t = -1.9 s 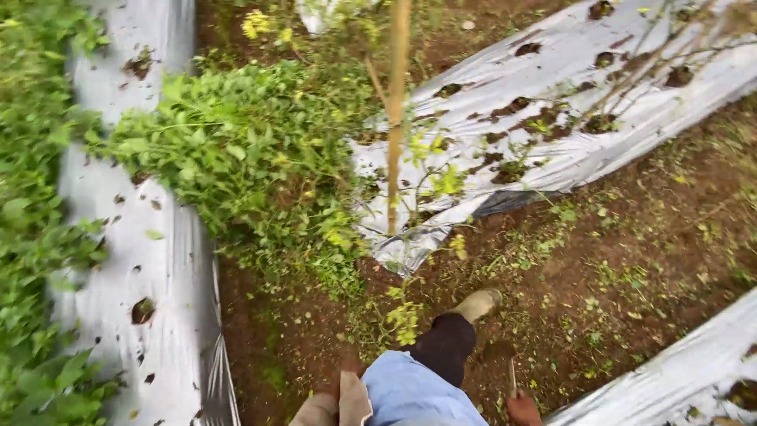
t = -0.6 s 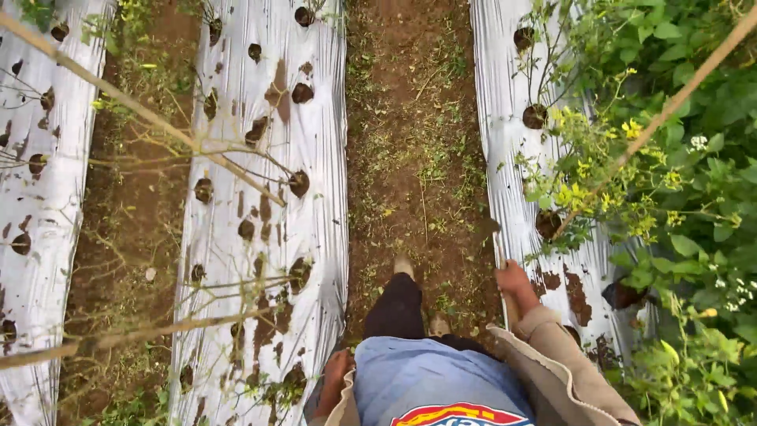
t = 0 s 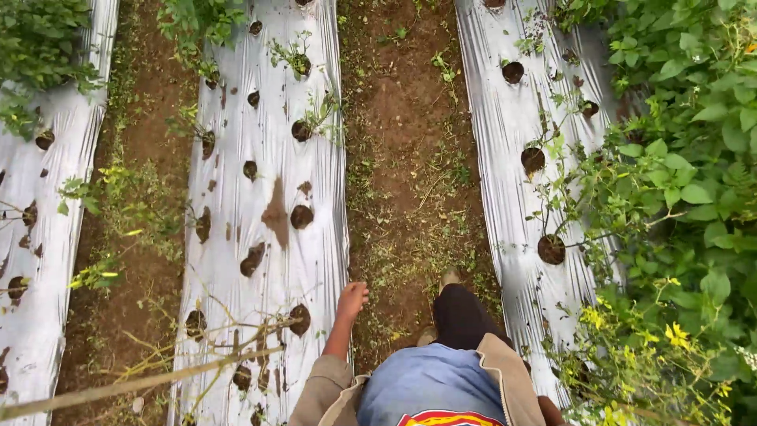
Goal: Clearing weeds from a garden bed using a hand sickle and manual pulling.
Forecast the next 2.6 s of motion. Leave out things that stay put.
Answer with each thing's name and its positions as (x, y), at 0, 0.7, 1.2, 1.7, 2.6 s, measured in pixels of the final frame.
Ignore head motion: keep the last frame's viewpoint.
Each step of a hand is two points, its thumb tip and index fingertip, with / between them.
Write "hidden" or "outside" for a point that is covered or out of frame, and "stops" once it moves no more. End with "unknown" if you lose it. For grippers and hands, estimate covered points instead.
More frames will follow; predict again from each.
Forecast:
hand sickle with wooden handle: (517, 245) (493, 47) (471, 15) outside outside
left hand: (364, 282)/(364, 285) (344, 160)/(347, 169) outside/(337, 5) outside/(339, 6) outside
right hand: (528, 407)/(532, 412) (491, 62)/(494, 67) (452, 81)/(458, 93) outside/(464, 8) outside

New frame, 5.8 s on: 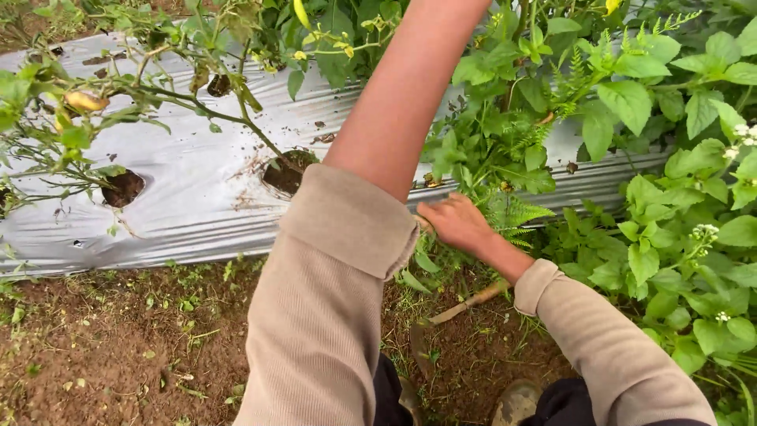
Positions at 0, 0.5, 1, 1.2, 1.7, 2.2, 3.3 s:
bunch of leafy and fern-like weeds: (479, 178) (484, 210) (485, 235) (485, 217) (485, 208) (476, 227) (472, 226)
right hand: (417, 223)/(422, 213) (445, 260)/(445, 252) (434, 259)/(433, 247) (434, 257)/(434, 247) (442, 255)/(438, 244) (475, 268)/(478, 238) unknown

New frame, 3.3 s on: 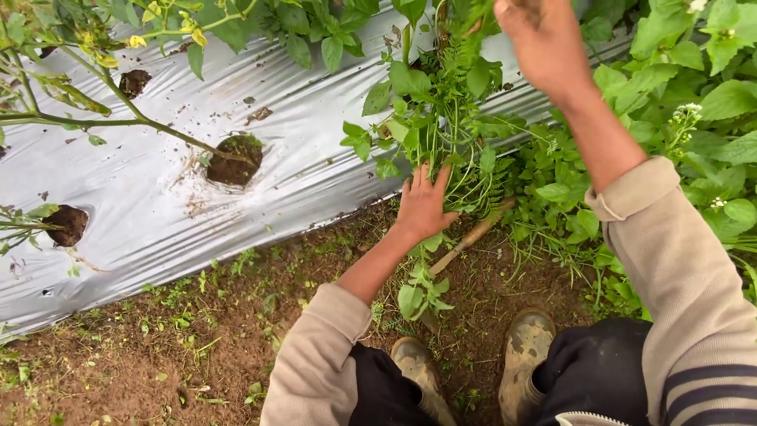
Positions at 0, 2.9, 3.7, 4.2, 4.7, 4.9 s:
bunch of leafy and fern-like weeds: (440, 166) (423, 151) (440, 159) (434, 161) (416, 154) (411, 149)
left hand: (460, 217)/(447, 165) (421, 167)/(435, 125) (453, 115)/(434, 118) (478, 105)/(453, 77) (427, 125)/(445, 84) (423, 125)/(442, 86)

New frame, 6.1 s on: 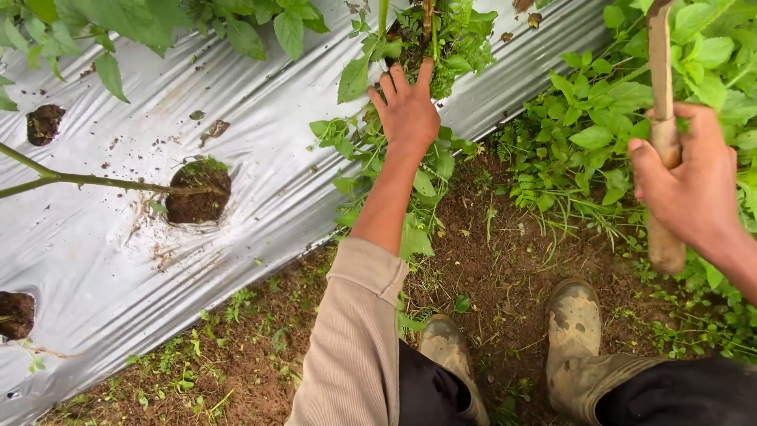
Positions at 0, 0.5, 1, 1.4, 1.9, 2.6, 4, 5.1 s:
hand sickle with wooden handle: (661, 65) (541, 58) (549, 48) (535, 63) (517, 62) (534, 76) (573, 84) (576, 58)
bunch of leafy and fern-like weeds: (405, 148) (408, 147) (405, 148) (404, 150) (403, 151) (407, 154) (420, 165) (422, 169)
left hand: (412, 119)/(428, 62) (418, 114)/(434, 60) (408, 115)/(435, 58) (408, 117)/(437, 60) (402, 122)/(444, 63) (430, 112)/(448, 86) (439, 107)/(421, 113) (444, 113)/(425, 119)
right hand: (635, 147)/(656, 129) (537, 118)/(547, 121) (536, 101)/(543, 109) (527, 111)/(530, 116) (525, 112)/(525, 115) (526, 126)/(536, 132) (534, 129)/(531, 133) (540, 121)/(536, 123)

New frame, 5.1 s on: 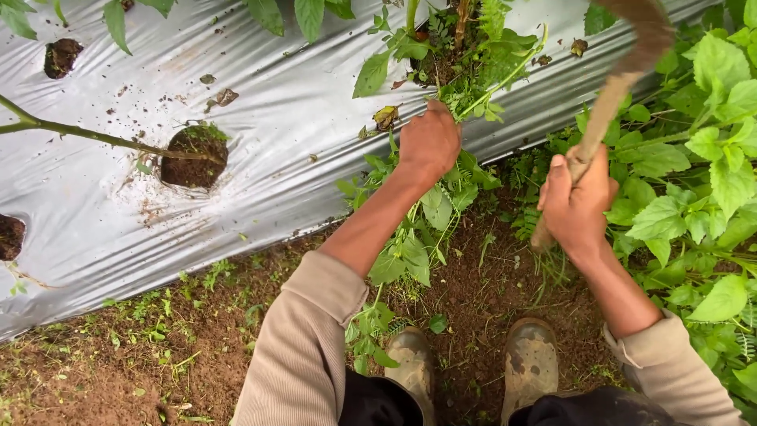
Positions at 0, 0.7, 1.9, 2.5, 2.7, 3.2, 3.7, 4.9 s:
hand sickle with wooden handle: (608, 104) (517, 120) (601, 89) (548, 117) (604, 104) (625, 110) (590, 132) (598, 126)
bunch of leafy and fern-like weeds: (423, 183) (423, 178) (416, 171) (414, 172) (412, 172) (409, 174) (418, 177) (417, 187)
left hand: (458, 131)/(438, 132) (456, 134)/(438, 134) (434, 141)/(424, 115) (428, 136)/(425, 135) (427, 138)/(423, 136) (421, 139)/(417, 133) (451, 132)/(424, 133) (447, 141)/(426, 156)
right hand: (555, 162)/(551, 163) (522, 181)/(523, 184) (564, 166)/(566, 172) (539, 174)/(537, 175) (553, 167)/(550, 169) (568, 165)/(569, 172) (543, 174)/(543, 173) (563, 187)/(562, 191)

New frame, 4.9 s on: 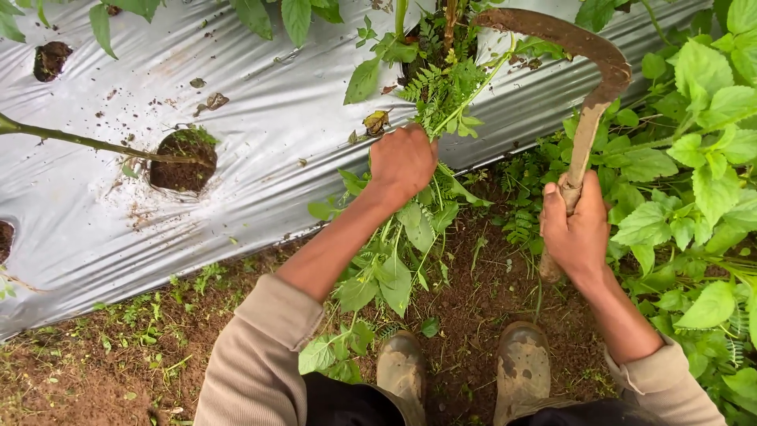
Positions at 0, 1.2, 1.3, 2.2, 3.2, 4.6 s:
hand sickle with wooden handle: (587, 130) (614, 143) (619, 144) (626, 135) (557, 152) (586, 126)
bunch of leafy and fern-like weeds: (408, 189) (395, 206) (410, 228) (432, 289) stops
thick-stemmed broadleaf weed: (395, 50) (395, 50) (395, 50) (395, 50) (384, 92) (376, 167)
left hand: (438, 144)/(417, 159) (417, 172)/(405, 165) (426, 201)/(414, 181) (440, 125)/(462, 101) (408, 86)/(404, 85) (413, 146)/(406, 156)
right hand: (553, 191)/(551, 195) (567, 200)/(578, 201) (571, 200)/(583, 202) (577, 205)/(586, 208) (545, 223)/(555, 244) (542, 181)/(541, 183)

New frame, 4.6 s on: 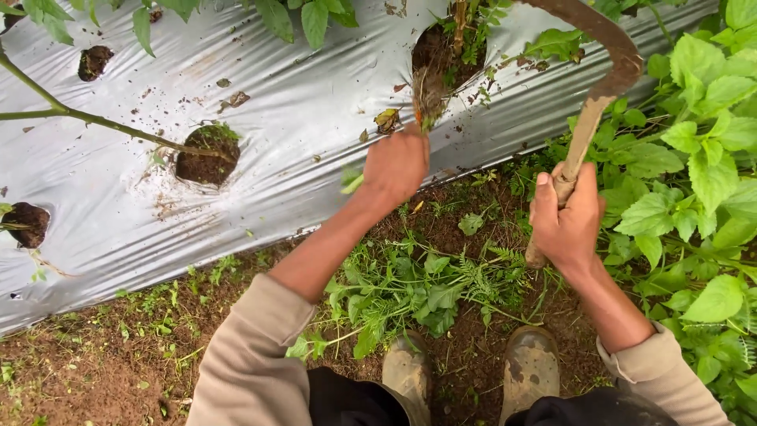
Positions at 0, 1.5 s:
hand sickle with wooden handle: (588, 122) (653, 131)
thick-stemmed broadleaf weed: (384, 160) (454, 210)
left hand: (421, 142)/(414, 153) outside
right hand: (545, 176)/(544, 178) (597, 182)/(606, 190)

